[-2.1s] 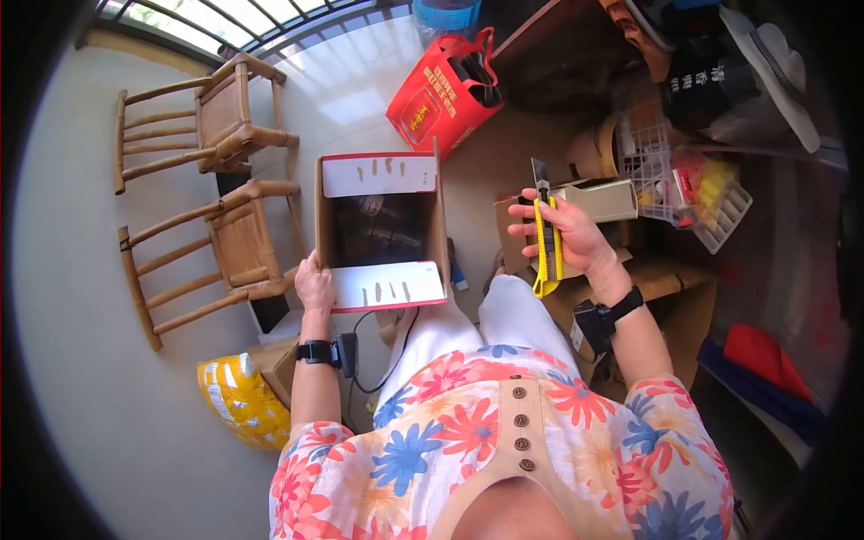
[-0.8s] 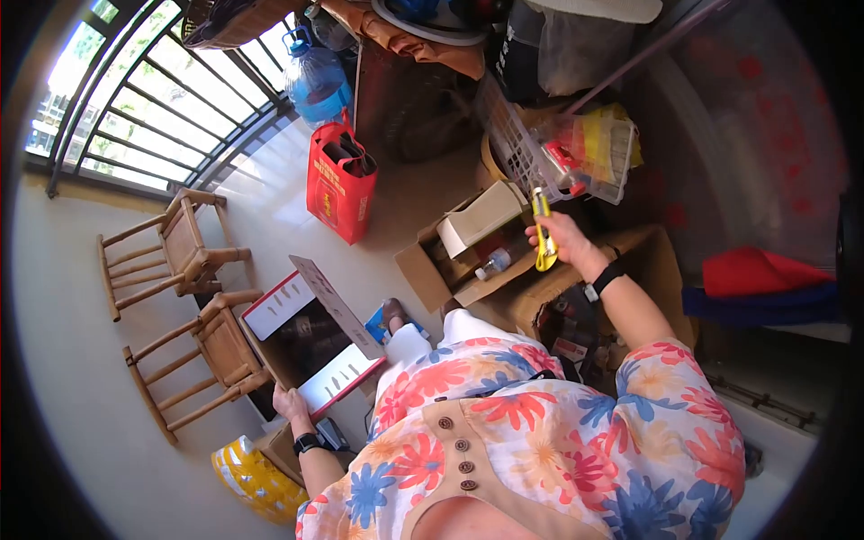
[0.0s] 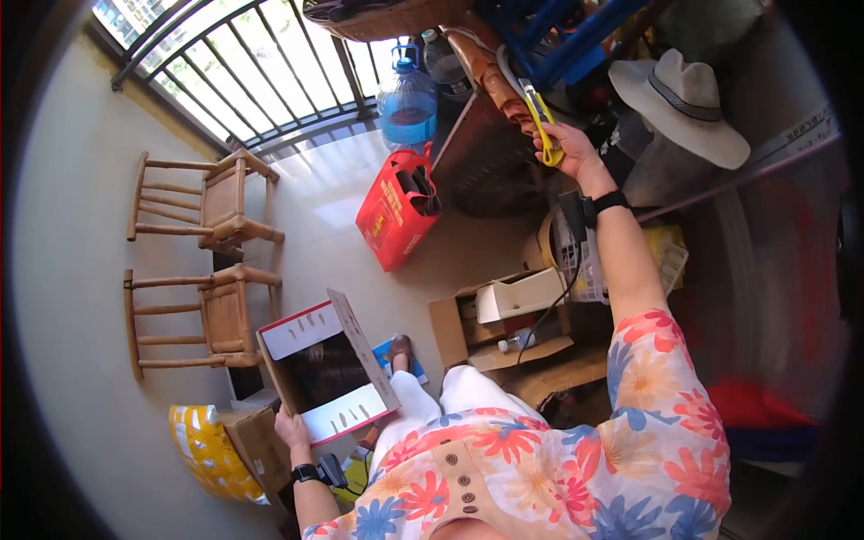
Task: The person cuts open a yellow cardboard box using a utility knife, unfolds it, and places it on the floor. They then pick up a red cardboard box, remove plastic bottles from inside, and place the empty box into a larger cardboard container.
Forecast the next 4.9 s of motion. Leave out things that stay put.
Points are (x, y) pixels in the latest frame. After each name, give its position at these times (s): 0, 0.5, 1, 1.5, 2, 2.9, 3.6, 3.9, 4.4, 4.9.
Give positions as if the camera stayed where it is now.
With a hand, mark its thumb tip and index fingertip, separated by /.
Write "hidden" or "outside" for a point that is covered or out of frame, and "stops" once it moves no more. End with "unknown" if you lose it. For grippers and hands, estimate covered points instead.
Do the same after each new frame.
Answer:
red cardboard box: (325, 370) (325, 372) (323, 357) (346, 317) (368, 299) (340, 296) (346, 301) (334, 312) (322, 330) (334, 343)
yellow utility knife: (541, 126) (494, 68) (469, 75) hidden hidden hidden hidden hidden hidden hidden
clear plastic bottle with white label: hidden hidden hidden hidden hidden (314, 297) (307, 313) (303, 320) (298, 333) (304, 335)
left hand: (292, 414)/(289, 399) (291, 415)/(286, 401) (284, 389)/(282, 373) (296, 339)/(293, 321) (315, 319)/(312, 303) (324, 353)/(313, 336) (337, 352)/(314, 331) (305, 343)/(267, 327) (253, 333)/(256, 306) (269, 331)/(259, 326)
right hand: (544, 123)/(538, 123) (508, 73)/(514, 76) (436, 153)/(437, 145) (360, 378)/(350, 343) (391, 347)/(389, 318) (368, 374)/(385, 384) (373, 339)/(382, 358) (382, 350)/(384, 351) (396, 355)/(398, 352) (405, 361)/(400, 350)

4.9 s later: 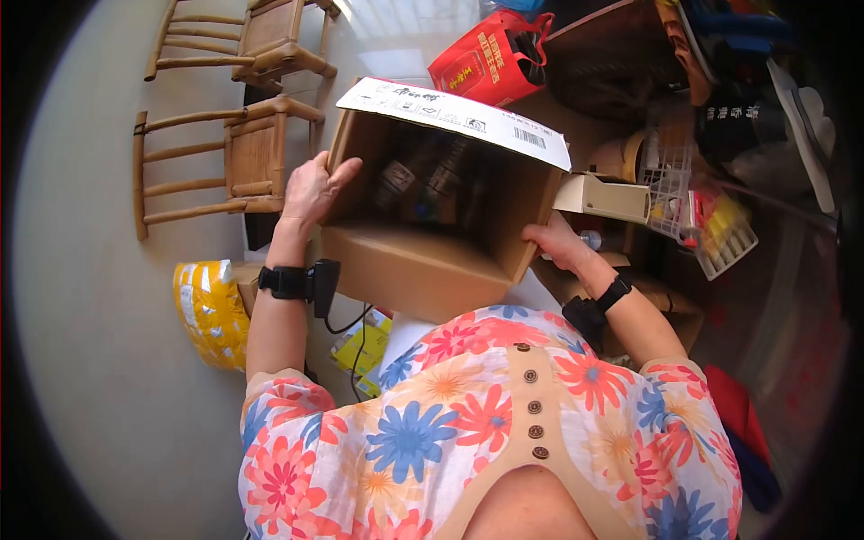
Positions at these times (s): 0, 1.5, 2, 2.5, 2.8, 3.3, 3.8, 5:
red cardboard box: (439, 192) (498, 194) (499, 196) (498, 194) (494, 187) (484, 171) (448, 233) (376, 311)
clear plastic bottle with white label: (398, 175) (465, 216) (471, 231) (463, 229) (462, 231) (474, 201) (735, 318) (703, 399)
small plastic bottle with blue label: hidden hidden hidden hidden hidden hidden (687, 295) (677, 387)
left hand: (346, 166)/(330, 158) (402, 206)/(407, 183) (409, 200)/(415, 179) (409, 203)/(418, 168) (406, 196)/(416, 164) (379, 176)/(390, 150) (339, 281)/(339, 262) (317, 363)/(314, 352)
right hand: (523, 232)/(513, 218) (505, 195)/(484, 177) (523, 256)/(510, 232) (504, 253)/(497, 230) (500, 261)/(498, 241) (529, 254)/(519, 217) (689, 359)/(695, 314) (684, 396)/(683, 387)

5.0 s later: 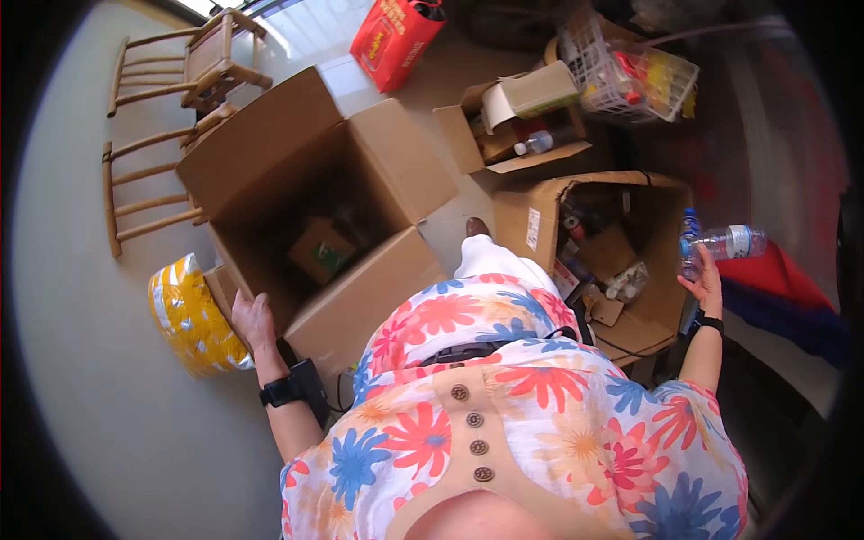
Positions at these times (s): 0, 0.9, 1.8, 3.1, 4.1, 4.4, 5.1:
red cardboard box: (313, 227) (360, 213) (358, 217) (408, 214) (394, 261) (415, 278) (426, 301)
clear plastic bottle with white label: (726, 244) (673, 275) (680, 208) (648, 172) (662, 290) (678, 334) (722, 373)
small plastic bottle with blue label: (690, 243) (639, 284) (638, 214) (593, 189) (615, 295) (641, 334) (698, 366)
left hand: (260, 295)/(257, 286) (297, 284)/(292, 277) (295, 296)/(290, 287) (321, 278)/(315, 255) (318, 298)/(314, 275) (340, 319)/(335, 299) (355, 361)/(352, 350)
right hand: (702, 246)/(697, 245) (650, 286)/(644, 285) (659, 229)/(647, 221) (627, 212)/(610, 198) (633, 313)/(629, 302) (654, 348)/(650, 338) (710, 370)/(702, 367)

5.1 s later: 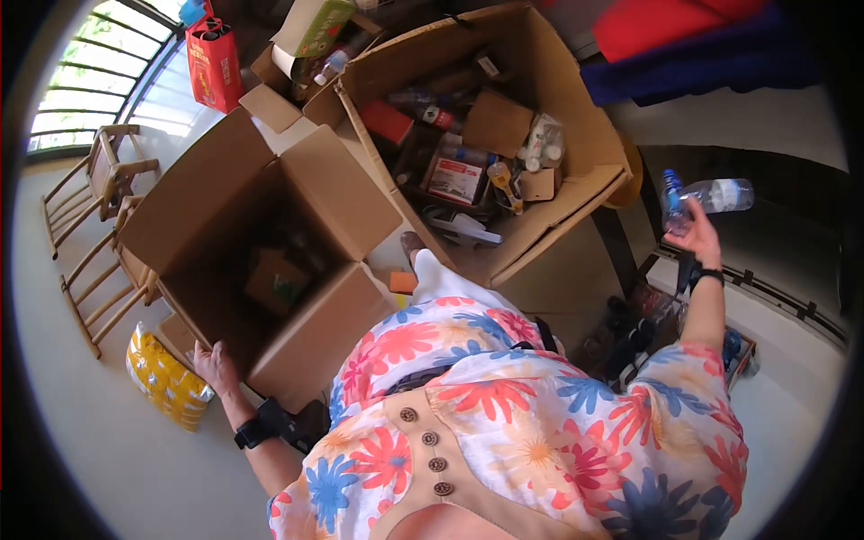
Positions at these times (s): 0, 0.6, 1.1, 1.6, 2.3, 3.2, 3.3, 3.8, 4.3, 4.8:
red cardboard box: (263, 263) (260, 264) (274, 266) (291, 263) (303, 255) (326, 244) (326, 246) (340, 241) (286, 271) (309, 247)
clear plastic bottle with white label: (713, 197) (693, 210) (670, 173) hidden hidden hidden hidden hidden hidden hidden
left hand: (215, 343)/(212, 334) (212, 349)/(207, 340) (222, 356)/(217, 347) (225, 345)/(209, 320) (230, 333)/(209, 302) (238, 326)/(228, 297) (238, 327)/(228, 300) (241, 325)/(223, 292) (237, 345)/(212, 309) (236, 329)/(218, 299)
right hand: (692, 200)/(682, 201) (676, 221)/(670, 223) (709, 194)/(713, 202) (334, 253)/(322, 210) (328, 212)/(332, 197) (709, 202)/(699, 208) (707, 193)/(700, 201) (346, 237)/(331, 203) (229, 205)/(221, 195) (333, 259)/(304, 202)

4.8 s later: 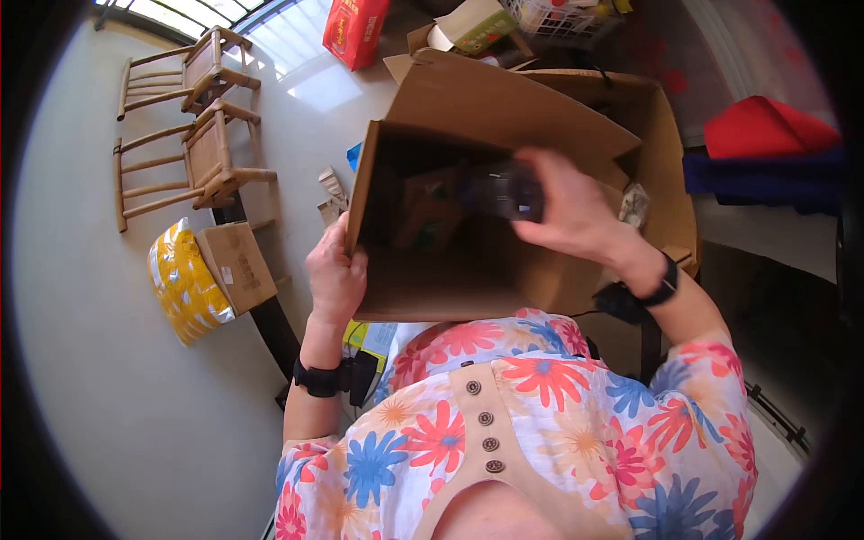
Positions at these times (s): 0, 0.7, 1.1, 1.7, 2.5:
red cardboard box: (479, 202) (465, 203) (503, 202) (458, 207) (428, 196)
small plastic bottle with dark label: (502, 190) (744, 281) hidden hidden hidden
clear plastic bottle: hidden (483, 202) (495, 191) (474, 195) (447, 200)
left hand: (355, 250)/(354, 211) (347, 250)/(350, 219) (374, 247)/(373, 209) (362, 282)/(354, 230) (340, 233)/(335, 201)
right hand: (526, 216)/(526, 158) (762, 289)/(756, 301) (607, 189)/(589, 176) (446, 143)/(445, 127) (482, 202)/(490, 177)

